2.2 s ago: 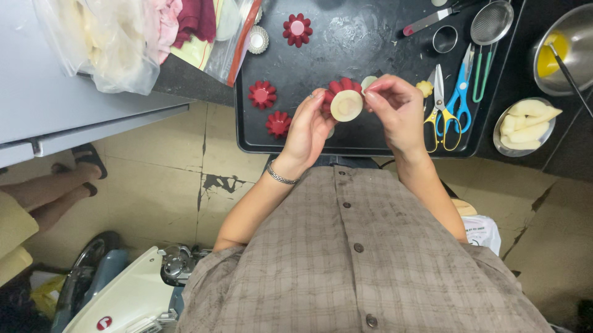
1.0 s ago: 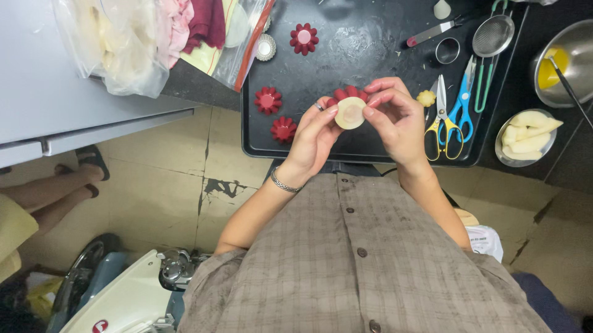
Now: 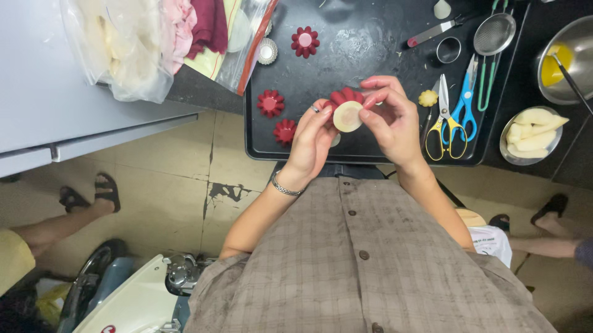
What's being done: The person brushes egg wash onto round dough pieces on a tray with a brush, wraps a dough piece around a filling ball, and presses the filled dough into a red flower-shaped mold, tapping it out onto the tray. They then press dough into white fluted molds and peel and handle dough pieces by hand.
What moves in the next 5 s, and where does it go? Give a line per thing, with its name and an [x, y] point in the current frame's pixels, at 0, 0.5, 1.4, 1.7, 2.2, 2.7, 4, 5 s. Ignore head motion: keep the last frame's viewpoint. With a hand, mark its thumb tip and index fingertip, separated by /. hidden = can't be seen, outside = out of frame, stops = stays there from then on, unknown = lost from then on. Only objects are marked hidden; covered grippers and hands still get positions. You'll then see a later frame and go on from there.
red flower-shaped mold: [346, 103] [350, 105] [334, 104] [303, 109] [291, 107] [314, 99] [349, 140] hidden
red flower-shaped mold: [305, 42] [305, 42] [305, 42] [301, 43] [320, 51] [372, 82] [347, 154] [317, 90]
round dough piece: [348, 117] [354, 117] [340, 114] [307, 120] [294, 117] [318, 110] hidden hidden
left hand: [324, 109]/[333, 107] [328, 110]/[337, 109] [327, 117]/[325, 108] [307, 122]/[299, 111] [294, 121]/[288, 108] [301, 109]/[304, 103] [349, 170]/[344, 146] [301, 88]/[305, 87]
right hand: [361, 113]/[367, 107] [360, 113]/[369, 102] [359, 100]/[368, 84] [302, 61]/[306, 28] [313, 65]/[322, 39] [397, 61]/[369, 62] [353, 170]/[358, 145] [332, 138]/[332, 133]

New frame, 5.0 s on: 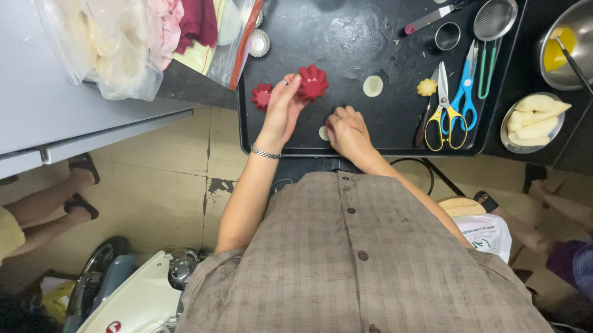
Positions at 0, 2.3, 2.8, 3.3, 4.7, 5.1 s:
red flower-shaped mold: hidden hidden hidden [261, 14] [325, 48] [325, 48]
round dough piece: [325, 132] [355, 110] [347, 110] [305, 96] [305, 96] [323, 97]
right hand: [329, 131]/[329, 126] [362, 113]/[365, 111] [354, 114]/[357, 112] [313, 94]/[313, 93] [309, 113]/[309, 79] [319, 110]/[323, 77]

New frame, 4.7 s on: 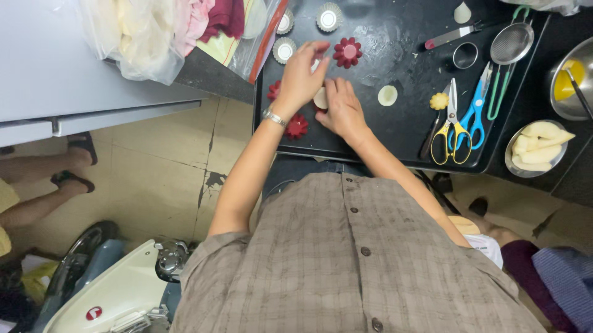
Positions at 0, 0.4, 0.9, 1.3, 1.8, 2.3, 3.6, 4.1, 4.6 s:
red flower-shaped mold: hidden [335, 94] [360, 103] [358, 104] [349, 103] stops
red flower-shaped mold: [347, 52] [347, 52] [347, 52] [347, 52] [346, 56] [356, 69] [420, 74] [418, 93] [362, 118]
round dough piece: [321, 97] [341, 100] [362, 116] [359, 118] [347, 114] [347, 113] [355, 115] [356, 113] [351, 109]
left hand: [328, 61]/[328, 44] [342, 101]/[329, 76] [365, 119]/[361, 81] [362, 117]/[360, 83] [351, 115]/[348, 84] [348, 112]/[346, 82] [355, 111]/[355, 83] [351, 111]/[353, 83] [332, 99]/[348, 80]
right hand: [321, 115]/[325, 82] [333, 112]/[342, 80] [373, 119]/[375, 86] [405, 96]/[387, 83] [342, 78]/[342, 48] [347, 76]/[356, 62] [449, 72]/[417, 61] [408, 116]/[422, 73] [363, 136]/[375, 93]

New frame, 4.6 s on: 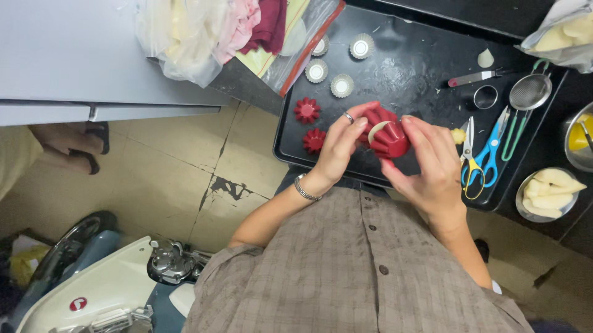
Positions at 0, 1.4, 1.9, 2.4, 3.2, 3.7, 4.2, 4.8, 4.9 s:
red flower-shaped mold: [390, 140] [363, 134] [380, 104] [384, 87] stops
round dough piece: [411, 122] [411, 122] [411, 122] [411, 122] [407, 129] [412, 131] [417, 135] [415, 141] [418, 142]
silver fluted tart tin: hidden hidden hidden hidden [352, 88] [402, 124] [401, 133] [401, 136] [403, 138]
left hand: [360, 120]/[376, 104] [366, 151]/[365, 124] [388, 114]/[383, 85] [355, 52]/[365, 29] [349, 96]/[349, 95] [382, 121]/[388, 125] [382, 123]/[393, 127] [391, 133]/[398, 132] [396, 147]/[403, 136]
right hand: [386, 158]/[404, 118] [369, 158]/[375, 122] unknown

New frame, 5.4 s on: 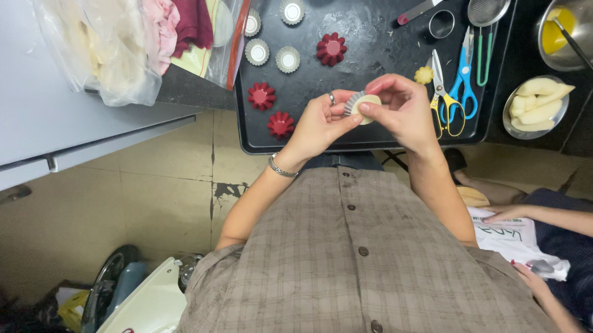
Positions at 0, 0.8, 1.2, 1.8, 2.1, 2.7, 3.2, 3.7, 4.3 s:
round dough piece: [367, 108] [362, 99] [361, 99] [364, 98] [366, 99] [360, 96] [360, 99] [360, 91] [364, 98]
silver fluted tart tin: [359, 105] [359, 95] [358, 95] [360, 93] [362, 94] [359, 92] [358, 96] [357, 88] [360, 94]
left hand: [358, 119]/[360, 99] [358, 102]/[359, 100] [351, 95]/[355, 102] [352, 97]/[355, 101] [353, 102]/[358, 101] [357, 107]/[356, 98] [351, 97]/[355, 97] [350, 94]/[348, 93] [350, 99]/[354, 97]
right hand: [368, 106]/[372, 97] [369, 96]/[371, 83] [364, 113]/[365, 82] [363, 105]/[365, 75] [367, 108]/[369, 79] [374, 93]/[373, 78] [374, 99]/[373, 82] [368, 102]/[376, 72] [367, 113]/[381, 75]

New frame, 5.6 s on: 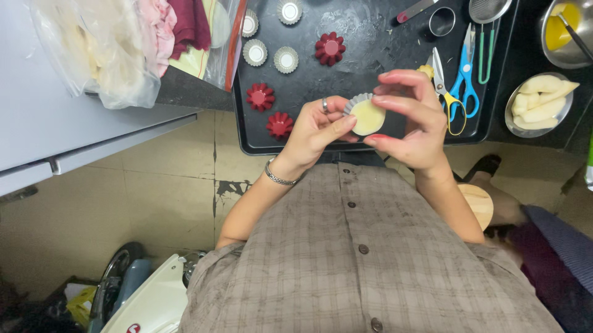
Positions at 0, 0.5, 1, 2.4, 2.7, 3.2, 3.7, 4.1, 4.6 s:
round dough piece: [367, 117] [357, 114] [319, 112] [311, 93] [331, 85] [330, 86] [329, 80] [333, 89] [344, 94]
silver fluted tart tin: [362, 111] [354, 107] [316, 107] [308, 88] [328, 82] [329, 81] [327, 75] [330, 84] [339, 90]
silver fluted tart tin: hidden hidden hidden [370, 68] [389, 81] [385, 82] [399, 75] [396, 88] [400, 80]
left hand: [350, 119]/[358, 112] [352, 119]/[350, 114] [316, 114]/[315, 111] [309, 97]/[305, 83] [327, 93]/[326, 76] [328, 92]/[326, 79] [334, 90]/[326, 71] [326, 84]/[328, 78] [343, 99]/[338, 82]
right hand: [365, 137]/[377, 99] [366, 117]/[372, 82] [324, 108]/[324, 83] [388, 58]/[369, 60] [409, 70]/[383, 73] [407, 68]/[375, 70] [430, 66]/[395, 66] [423, 93]/[405, 71] [437, 77]/[400, 60]

